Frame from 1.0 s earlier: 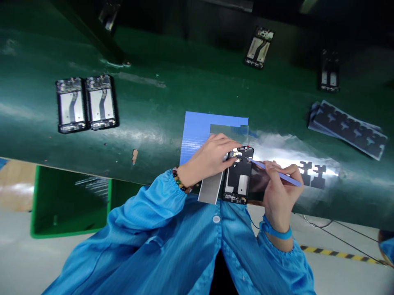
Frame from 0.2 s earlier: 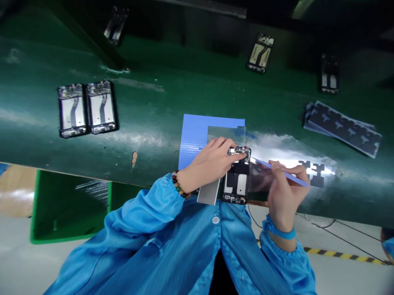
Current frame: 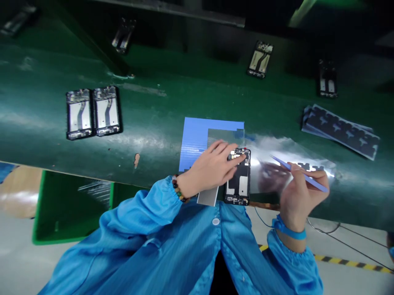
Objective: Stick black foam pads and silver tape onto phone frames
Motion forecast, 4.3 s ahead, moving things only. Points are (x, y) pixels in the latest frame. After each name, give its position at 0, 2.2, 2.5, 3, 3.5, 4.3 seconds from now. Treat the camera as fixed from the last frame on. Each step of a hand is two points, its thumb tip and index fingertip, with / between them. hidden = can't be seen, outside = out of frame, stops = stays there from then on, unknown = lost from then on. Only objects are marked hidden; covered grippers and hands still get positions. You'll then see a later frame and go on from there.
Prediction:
blue tweezers: (299, 174) (298, 173) (300, 171) (265, 147) (211, 171) (274, 161)
black phone frame: (238, 176) (281, 68) stops
black phone frame: (260, 59) (238, 171) (236, 183) (239, 179) (239, 179) (236, 181)
left hand: (236, 174)/(245, 159) (240, 155)/(231, 145) (241, 168)/(242, 146) (223, 187)/(225, 170) (227, 222)/(224, 186) (235, 181)/(232, 159)
right hand: (293, 166)/(303, 176) (297, 166)/(294, 173) (292, 163)/(293, 167) (271, 144)/(268, 151) (202, 170)/(211, 172) (262, 158)/(276, 163)

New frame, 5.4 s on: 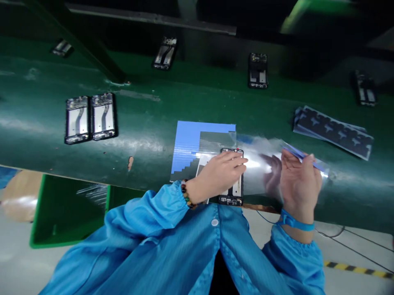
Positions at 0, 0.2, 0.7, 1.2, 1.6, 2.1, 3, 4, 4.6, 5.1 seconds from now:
blue tweezers: (304, 158) (336, 174) (343, 183) (340, 187) (270, 179) (266, 176) (264, 177) (282, 174) (242, 173) (233, 169)
black foam pad: (295, 175) (295, 175) (295, 175) (292, 171) (239, 166) (236, 165) (236, 165) (236, 166) hidden hidden
left hand: (242, 171)/(243, 170) (271, 187)/(270, 182) (281, 208)/(280, 182) (240, 170)/(243, 157) (230, 162)/(236, 153) (229, 162)/(236, 153) (230, 162)/(235, 152) (228, 165)/(236, 156) (214, 194)/(215, 177) (213, 194)/(215, 177)
right hand: (312, 154)/(301, 156) (327, 169)/(333, 173) (322, 175)/(338, 182) (317, 175)/(335, 184) (257, 170)/(268, 179) (252, 168)/(262, 176) (251, 168)/(262, 178) (273, 167)/(278, 170) (230, 169)/(239, 172) (221, 166)/(230, 169)

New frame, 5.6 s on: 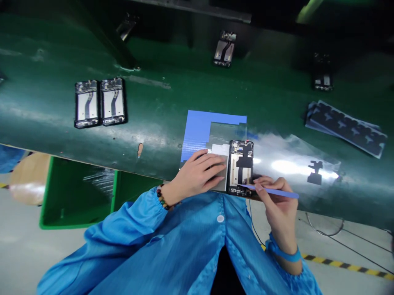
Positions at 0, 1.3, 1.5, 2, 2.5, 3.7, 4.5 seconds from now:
blue tweezers: (271, 191) (305, 182) (306, 181) (306, 180) (305, 180) (258, 137) (209, 161)
black phone frame: (240, 168) (259, 123) (220, 51) (227, 43) stops
black phone frame: (225, 48) (225, 48) (225, 48) (245, 51) hidden (236, 171) (233, 164)
left hand: (221, 178)/(227, 168) (226, 135)/(229, 133) (205, 67)/(204, 64) (244, 70)/(236, 57) unknown
right hand: (258, 185)/(268, 193) (294, 170)/(301, 179) (293, 169)/(301, 178) (295, 168)/(300, 177) (296, 169)/(301, 178) (242, 134)/(254, 139) (198, 158)/(208, 162)

